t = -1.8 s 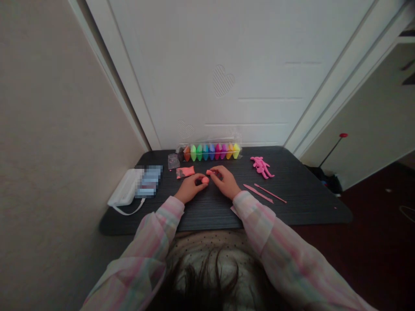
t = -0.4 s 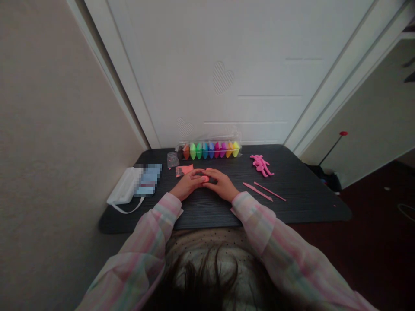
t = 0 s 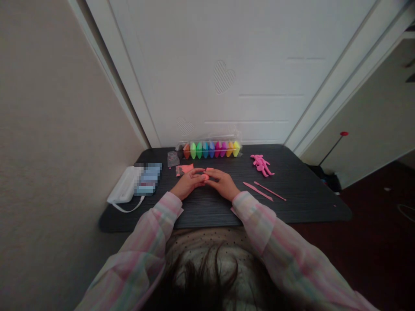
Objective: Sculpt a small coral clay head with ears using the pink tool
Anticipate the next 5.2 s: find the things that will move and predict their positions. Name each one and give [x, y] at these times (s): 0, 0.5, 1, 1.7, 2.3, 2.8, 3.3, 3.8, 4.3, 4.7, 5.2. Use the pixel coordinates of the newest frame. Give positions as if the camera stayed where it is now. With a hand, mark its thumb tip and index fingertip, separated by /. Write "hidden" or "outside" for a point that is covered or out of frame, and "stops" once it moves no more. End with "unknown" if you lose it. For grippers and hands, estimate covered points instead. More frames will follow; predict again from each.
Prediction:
coral clay lump: [206, 177] [206, 177] [205, 174] [217, 202] [210, 202] [209, 204] [209, 204] [209, 205] [208, 203] [206, 201] [204, 198]
left hand: [206, 178]/[205, 171] [206, 177]/[205, 171] [203, 175]/[204, 172] [219, 202]/[215, 189] [213, 202]/[210, 189] [213, 204]/[211, 190] [214, 204]/[210, 190] [214, 206]/[210, 190] [212, 203]/[208, 189] [209, 200]/[205, 187] [206, 197]/[202, 188]
right hand: [206, 182]/[202, 175] [206, 181]/[204, 175] [207, 180]/[206, 173] [214, 206]/[211, 198] [208, 206]/[203, 200] [207, 207]/[200, 202] [205, 207]/[200, 203] [204, 207]/[200, 204] [205, 206]/[201, 201] [206, 205]/[203, 199] [209, 202]/[206, 198]

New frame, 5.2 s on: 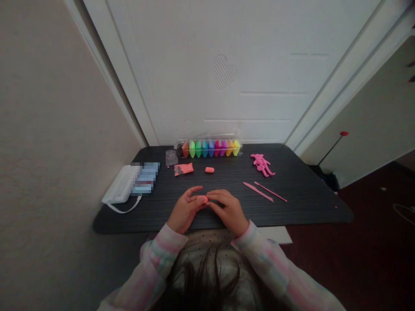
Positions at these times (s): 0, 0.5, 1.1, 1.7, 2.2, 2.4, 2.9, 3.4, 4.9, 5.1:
coral clay lump: [203, 199] [206, 196] [210, 201] [210, 200] [211, 200] [212, 199] [213, 199] [213, 198] [211, 201] [210, 201]
left hand: [205, 198]/[201, 188] [202, 198]/[201, 193] [206, 201]/[207, 195] [205, 198]/[210, 194] [206, 194]/[211, 195] stops

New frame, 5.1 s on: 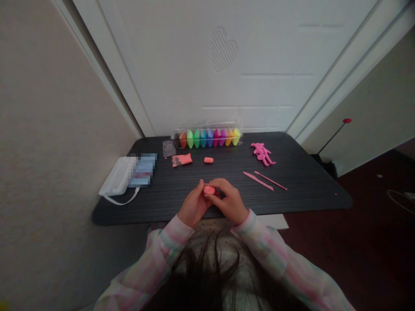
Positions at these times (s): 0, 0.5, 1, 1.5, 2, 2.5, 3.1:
left hand: [202, 180]/[212, 186] [205, 183]/[213, 188] [205, 183]/[212, 187] [213, 190]/[215, 189] [211, 189]/[214, 190] [216, 193]/[217, 193] [218, 197]/[218, 194]

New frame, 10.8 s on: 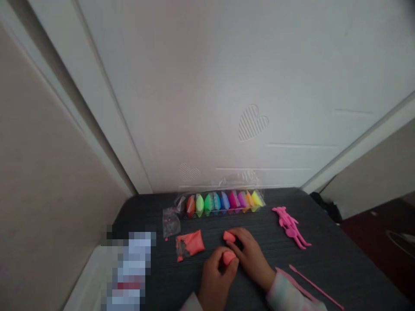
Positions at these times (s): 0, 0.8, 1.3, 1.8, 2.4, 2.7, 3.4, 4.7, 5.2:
coral clay lump: [229, 257] [223, 247] [233, 256] [231, 256] [241, 263] [241, 261] [239, 252] [234, 255] [234, 253]
left hand: [237, 259]/[238, 261] [231, 250]/[229, 244] [238, 259]/[238, 256] [239, 257]/[238, 264] [246, 270]/[241, 273] [243, 267]/[243, 268] [235, 251]/[232, 248] stops
right hand: [229, 244]/[225, 236] [231, 240]/[229, 234] [229, 242]/[226, 230] [243, 244]/[237, 238] [242, 253]/[244, 258] [245, 248]/[245, 255] [246, 248]/[242, 244] [238, 261]/[234, 251] [236, 265]/[233, 251]

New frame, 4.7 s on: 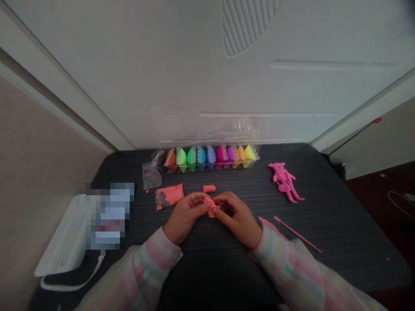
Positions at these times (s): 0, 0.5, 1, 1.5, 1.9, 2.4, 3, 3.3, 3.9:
coral clay lump: [211, 207] [211, 206] [215, 207] [210, 205] [212, 203] [212, 205] [214, 201] [218, 195] [214, 205]
left hand: [212, 205]/[210, 200] [209, 204]/[210, 200] [217, 213]/[215, 204] [213, 206]/[209, 201] [210, 205]/[212, 199] [215, 209]/[211, 202] [211, 202]/[207, 197] [209, 200]/[204, 194] [210, 203]/[210, 199]
right hand: [213, 212]/[211, 204] [211, 216]/[210, 204] [216, 209]/[216, 204] [219, 208]/[215, 205] [214, 208]/[209, 198] [214, 211]/[212, 205] [221, 199]/[222, 199] [231, 192]/[231, 191] [218, 206]/[220, 203]

